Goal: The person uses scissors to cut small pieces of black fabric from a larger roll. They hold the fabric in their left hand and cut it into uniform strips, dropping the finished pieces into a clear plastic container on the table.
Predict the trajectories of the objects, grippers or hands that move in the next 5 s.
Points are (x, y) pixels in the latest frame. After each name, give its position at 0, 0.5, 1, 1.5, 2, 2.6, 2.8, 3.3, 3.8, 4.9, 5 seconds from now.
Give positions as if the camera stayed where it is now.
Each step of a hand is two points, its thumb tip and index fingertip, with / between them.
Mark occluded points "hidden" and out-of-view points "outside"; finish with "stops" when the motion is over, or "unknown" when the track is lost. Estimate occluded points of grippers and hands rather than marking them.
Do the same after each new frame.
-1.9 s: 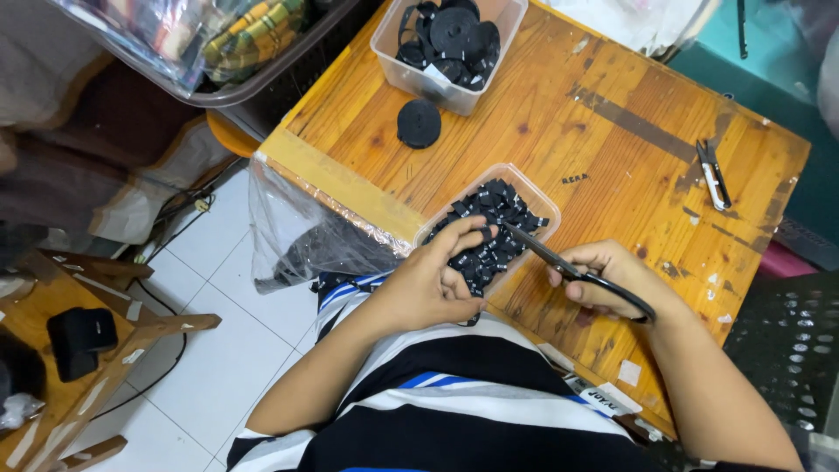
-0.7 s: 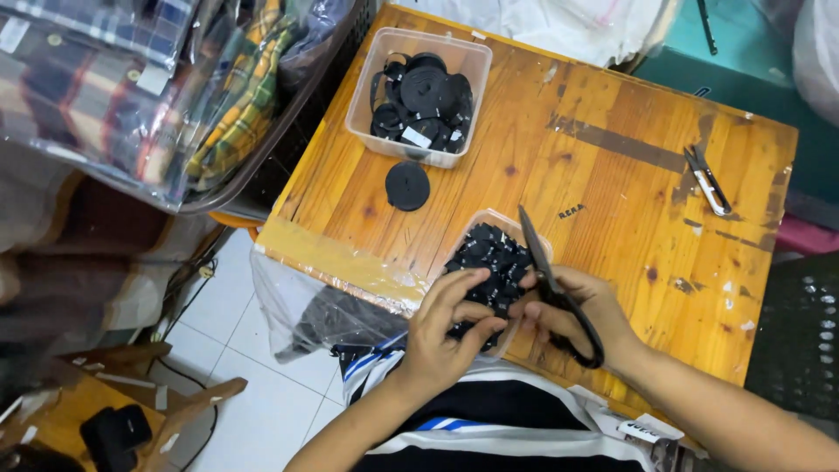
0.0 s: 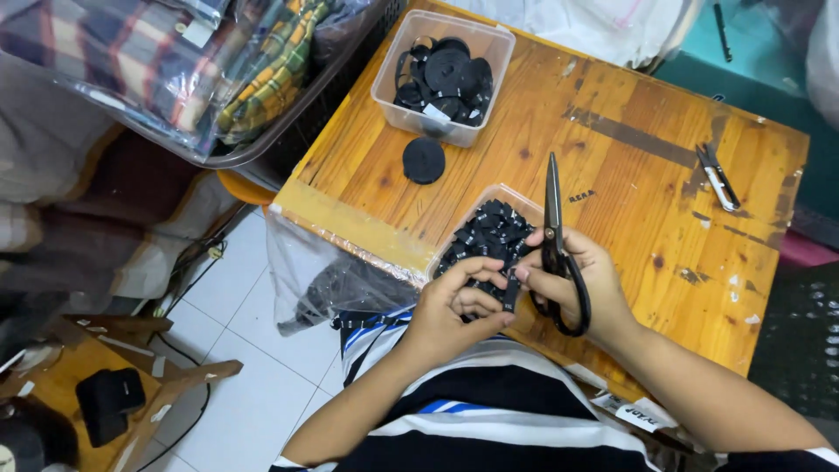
large black scissors: (554, 246) (576, 272) (586, 300) (574, 302) (576, 302) (578, 303) (574, 301) (572, 299) (575, 296) (571, 305) (570, 303)
black fabric label strip: (510, 294) (507, 310) (483, 292) (497, 302) (498, 302) (502, 300) (499, 300) (498, 299) stops
left hand: (512, 322)/(501, 265) (513, 327)/(518, 289) (490, 310)/(488, 263) (501, 319)/(507, 276) (503, 314)/(511, 275) (505, 317)/(512, 271) (505, 317)/(509, 272) (505, 320)/(504, 271) (497, 319)/(496, 271) stops
right hand: (518, 277)/(527, 243) (559, 329)/(530, 245) (572, 332)/(538, 304) (567, 337)/(538, 315) (561, 331)/(535, 316) (561, 330)/(535, 311) (563, 330)/(536, 312) (558, 327)/(535, 313) (562, 323)/(533, 307) (559, 336)/(526, 314) (562, 332)/(531, 311)

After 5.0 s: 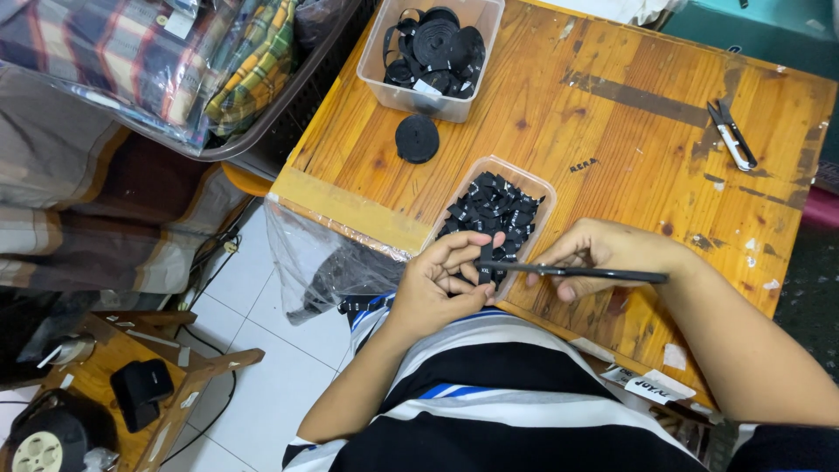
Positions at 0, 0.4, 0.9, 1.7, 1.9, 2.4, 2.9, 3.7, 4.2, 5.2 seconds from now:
large black scissors: (566, 270) (565, 270) (562, 269) (557, 267) (557, 267) (566, 223) (564, 225) (547, 242) (558, 225) (609, 265)
black fabric label strip: (485, 267) (485, 269) (486, 269) (482, 268) (482, 268) (482, 272) (475, 271) (502, 274) (511, 280) (490, 267)
left hand: (490, 293)/(488, 239) (489, 292)/(487, 238) (490, 294)/(488, 241) (486, 290)/(483, 239) (485, 290)/(483, 237) (486, 289)/(476, 227) (485, 280)/(471, 218) (503, 288)/(485, 222) (509, 308)/(511, 265) (495, 295)/(486, 237)
right hand: (557, 300)/(527, 281) (556, 299)/(525, 279) (554, 298)/(524, 278) (550, 297)/(521, 275) (556, 300)/(524, 277) (563, 243)/(540, 246) (562, 242)/(535, 236) (506, 275)/(510, 232) (520, 253)/(527, 216) (609, 300)/(563, 276)

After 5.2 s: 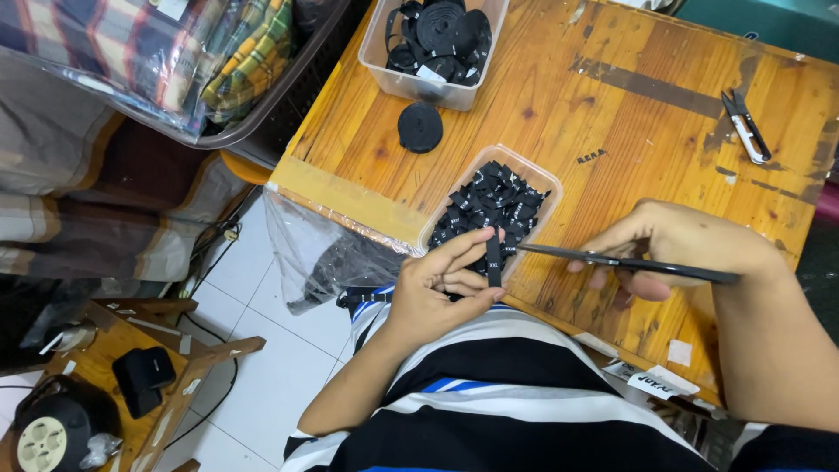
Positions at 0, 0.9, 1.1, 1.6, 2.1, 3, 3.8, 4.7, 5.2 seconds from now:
large black scissors: (616, 261) (602, 267) (601, 266) (599, 268) (595, 270) (588, 268) (588, 267) (555, 237) (589, 217)
black fabric label strip: (494, 262) (503, 272) (503, 272) (503, 273) (503, 274) (498, 277) (496, 278) (520, 269) (536, 272)
left hand: (500, 291)/(491, 232) (507, 301)/(503, 240) (508, 301)/(503, 242) (507, 300)/(507, 244) (506, 299)/(507, 242) (502, 297)/(506, 244) (502, 296)/(504, 236) (530, 284)/(495, 209) (541, 307)/(525, 250)
right hand: (616, 297)/(569, 272) (593, 304)/(555, 282) (598, 305)/(556, 283) (612, 303)/(554, 285) (626, 281)/(553, 288) (611, 281)/(556, 291) (603, 287)/(555, 291) (525, 270)/(520, 225) (544, 252)/(552, 211)

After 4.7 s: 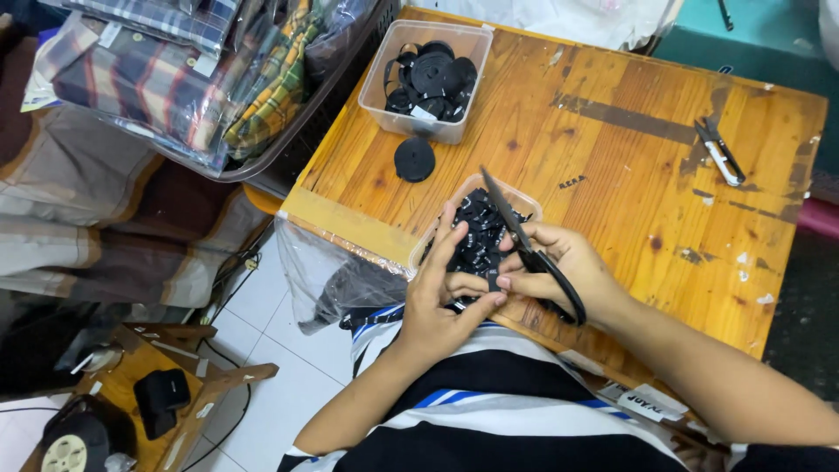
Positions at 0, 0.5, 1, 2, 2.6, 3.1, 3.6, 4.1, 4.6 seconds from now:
large black scissors: (528, 252) (555, 232) (547, 225) (574, 281) (586, 272) (582, 279) (568, 279) (564, 279) (562, 257)
black fabric label strip: (493, 281) (509, 283) (505, 294) (464, 279) (466, 276) (476, 281) (480, 283) (479, 284) (474, 295)
left hand: (499, 293)/(464, 225) (512, 315)/(497, 263) (508, 327)/(511, 279) (474, 310)/(464, 247) (476, 305)/(467, 246) (484, 313)/(479, 250) (488, 312)/(484, 253) (486, 313)/(482, 252) (483, 313)/(477, 243)
right hand: (501, 283)/(497, 242) (516, 266)/(522, 228) (522, 252)/(520, 225) (574, 293)/(535, 277) (591, 277)/(551, 280) (601, 297)/(533, 287) (576, 294)/(521, 292) (569, 299)/(523, 292) (561, 283)/(531, 274)

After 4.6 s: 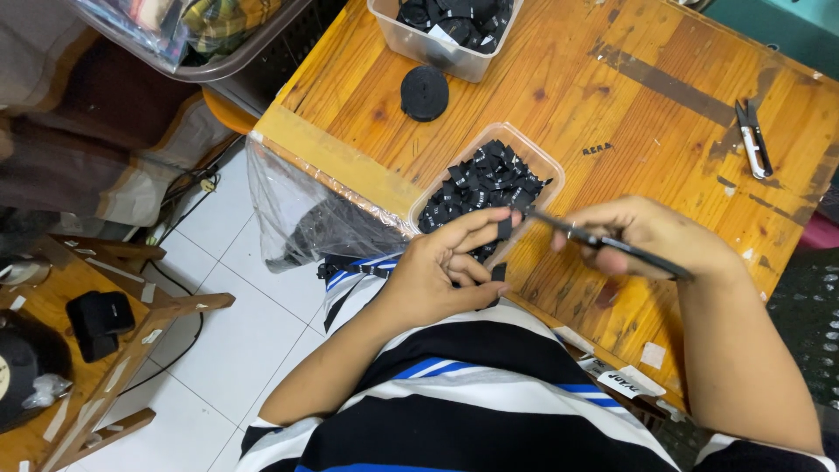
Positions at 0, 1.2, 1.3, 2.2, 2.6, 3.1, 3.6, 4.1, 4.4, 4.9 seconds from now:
large black scissors: (599, 240) (563, 221) (563, 217) (618, 244) (624, 262) (595, 269) (587, 268) (581, 268) (580, 268) (610, 227)
black fabric label strip: (498, 273) (510, 258) (511, 256) (495, 256) (489, 253) (502, 260) (504, 266) (502, 268) (502, 269) (495, 270)
left hand: (506, 293)/(511, 213) (513, 279)/(508, 217) (509, 283)/(503, 220) (503, 282)/(502, 230) (497, 279)/(488, 230) (506, 287)/(511, 232) (508, 295)/(513, 240) (507, 295)/(511, 240) (507, 295)/(512, 240) (502, 289)/(504, 219)
right hand: (595, 270)/(557, 253) (506, 261)/(524, 219) (516, 250)/(532, 214) (614, 315)/(567, 218) (616, 293)/(581, 273) (581, 285)/(546, 278) (577, 285)/(546, 278) (571, 281)/(540, 281) (581, 282)/(538, 275) (630, 258)/(572, 239)

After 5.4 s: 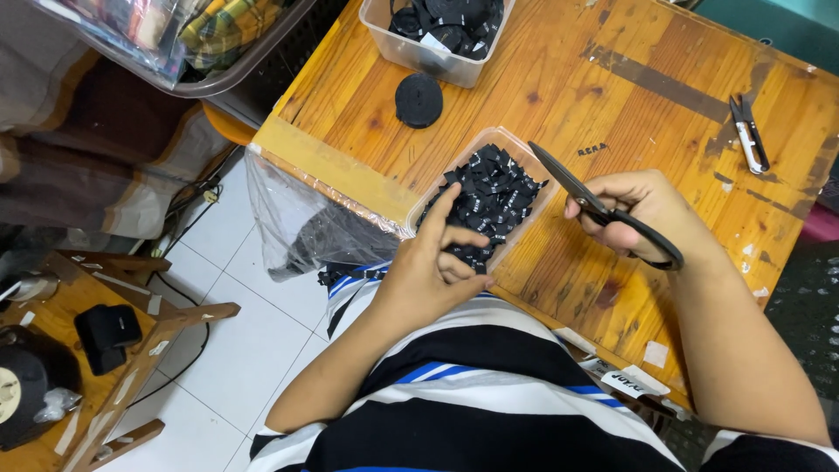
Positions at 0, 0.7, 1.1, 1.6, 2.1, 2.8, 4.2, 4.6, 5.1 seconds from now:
large black scissors: (602, 210) (560, 229) (568, 221) (568, 221) (610, 239) (595, 271) (575, 273) (589, 267) (600, 236)
black fabric label strip: (480, 267) (510, 267) (514, 270) (513, 280) (491, 265) (484, 263) (498, 272) (493, 274) (487, 271)
left hand: (493, 286)/(454, 184) (507, 284)/(501, 212) (511, 303)/(512, 245) (513, 306)/(524, 264) (497, 291)/(499, 236) (494, 287)/(494, 233) (506, 297)/(513, 245) (506, 294)/(507, 214) (498, 290)/(491, 212)
right hand: (619, 241)/(570, 217) (513, 271)/(519, 231) (525, 256)/(531, 221) (523, 256)/(531, 222) (616, 307)/(556, 230) (586, 303)/(550, 280) (569, 288)/(534, 282) (579, 294)/(555, 285) (593, 275)/(560, 246)

